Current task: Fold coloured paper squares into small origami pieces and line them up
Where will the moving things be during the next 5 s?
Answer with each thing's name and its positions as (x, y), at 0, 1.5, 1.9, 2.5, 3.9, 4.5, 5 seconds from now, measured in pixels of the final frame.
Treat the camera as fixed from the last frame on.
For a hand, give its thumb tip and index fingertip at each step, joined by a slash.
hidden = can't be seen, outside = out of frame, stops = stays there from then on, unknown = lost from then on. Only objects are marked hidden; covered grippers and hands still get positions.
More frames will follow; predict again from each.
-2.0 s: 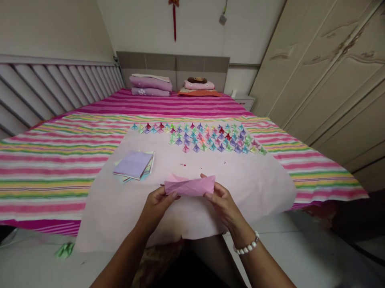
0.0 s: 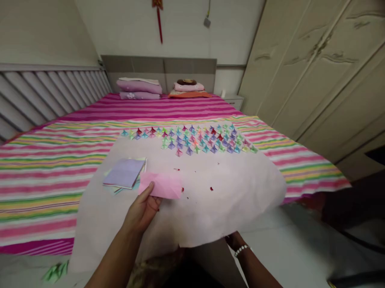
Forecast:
pink origami paper: (161, 186) (160, 188) (165, 188) (160, 188) (161, 182) (163, 179) (171, 183)
left hand: (153, 184)/(155, 173) (154, 184)/(158, 178) (157, 185)/(161, 177) (157, 186)/(159, 181) (164, 182)/(165, 172) (166, 186)/(170, 184) (167, 187)/(164, 188)

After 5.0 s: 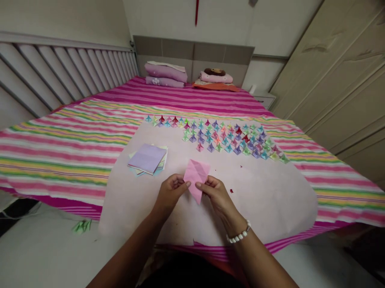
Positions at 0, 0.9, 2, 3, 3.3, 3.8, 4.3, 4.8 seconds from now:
left hand: (194, 182)/(189, 182) (194, 183)/(194, 174) (194, 179)/(190, 180) (197, 183)/(198, 181) (198, 182)/(198, 182) (198, 182)/(196, 178) (200, 184)/(195, 171) (197, 182)/(193, 181)
right hand: (196, 183)/(199, 185) (204, 175)/(203, 179) (213, 166)/(204, 171) (207, 177)/(205, 181) (206, 179)/(204, 178) (200, 184)/(201, 178) (200, 184)/(196, 180) (202, 182)/(196, 178)

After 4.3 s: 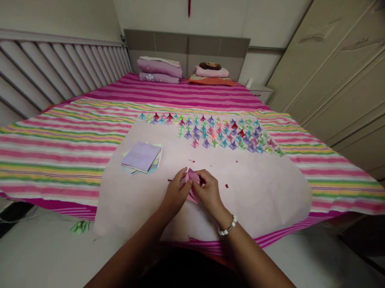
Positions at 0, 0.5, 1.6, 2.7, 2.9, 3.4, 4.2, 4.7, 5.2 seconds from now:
pink origami paper: (192, 181) (189, 182) (193, 185) (193, 175) (192, 175) (189, 173) (192, 178) (194, 175) (192, 175)
left hand: (193, 181)/(188, 168) (190, 179)/(187, 178) (192, 180)/(193, 176) (195, 180)/(194, 178) (191, 175)/(191, 179) (193, 176)/(192, 177) (193, 172)/(193, 174) (187, 170)/(188, 175) (192, 176)/(188, 164)
right hand: (194, 180)/(189, 177) (196, 179)/(189, 175) (198, 178)/(197, 175) (195, 178)/(196, 178) (193, 180)/(193, 180) (189, 186)/(191, 187) (189, 182)/(189, 180) (195, 176)/(195, 181) (201, 174)/(202, 178)

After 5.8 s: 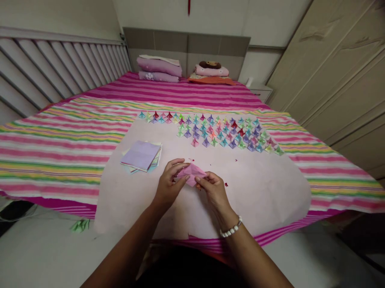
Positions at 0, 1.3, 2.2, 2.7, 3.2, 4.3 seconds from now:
left hand: (188, 176)/(189, 164) (182, 176)/(190, 177) (188, 177)/(191, 169) (182, 177)/(194, 176) (190, 177)/(191, 175) (190, 179)/(191, 180)
right hand: (196, 177)/(199, 179) (197, 177)/(197, 174) (196, 177)/(197, 165) (201, 176)/(196, 168) (193, 177)/(197, 178) (192, 181)/(194, 177)

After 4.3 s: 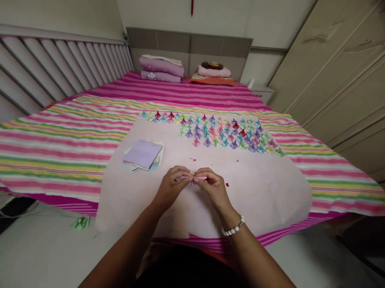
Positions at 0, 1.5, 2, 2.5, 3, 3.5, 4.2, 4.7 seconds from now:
pink origami paper: (192, 178) (196, 181) (196, 184) (198, 186) (197, 185) (198, 181) (196, 178) (196, 178)
left hand: (192, 178)/(193, 180) (194, 180)/(189, 180) (194, 184)/(192, 183) (195, 185)/(191, 184) (194, 185)/(192, 182) (192, 176)/(189, 179) (195, 182)/(195, 180) (193, 182)/(189, 179)

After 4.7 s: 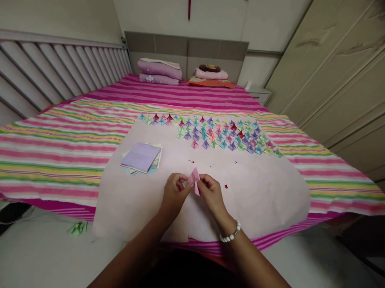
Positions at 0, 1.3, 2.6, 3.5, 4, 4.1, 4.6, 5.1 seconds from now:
left hand: (192, 184)/(187, 181) (199, 186)/(188, 180) (192, 185)/(190, 186) (189, 185)/(186, 180) (190, 191)/(201, 186) (190, 190)/(199, 187) (193, 185)/(194, 186) (193, 179)/(192, 181)

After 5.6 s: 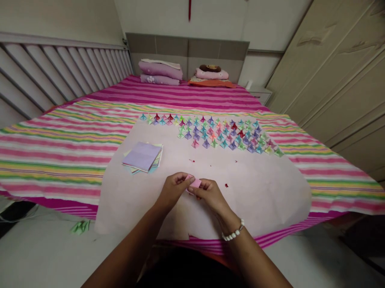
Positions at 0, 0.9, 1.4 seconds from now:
left hand: (196, 178)/(193, 178) (193, 180)/(186, 167) (194, 181)/(194, 177)

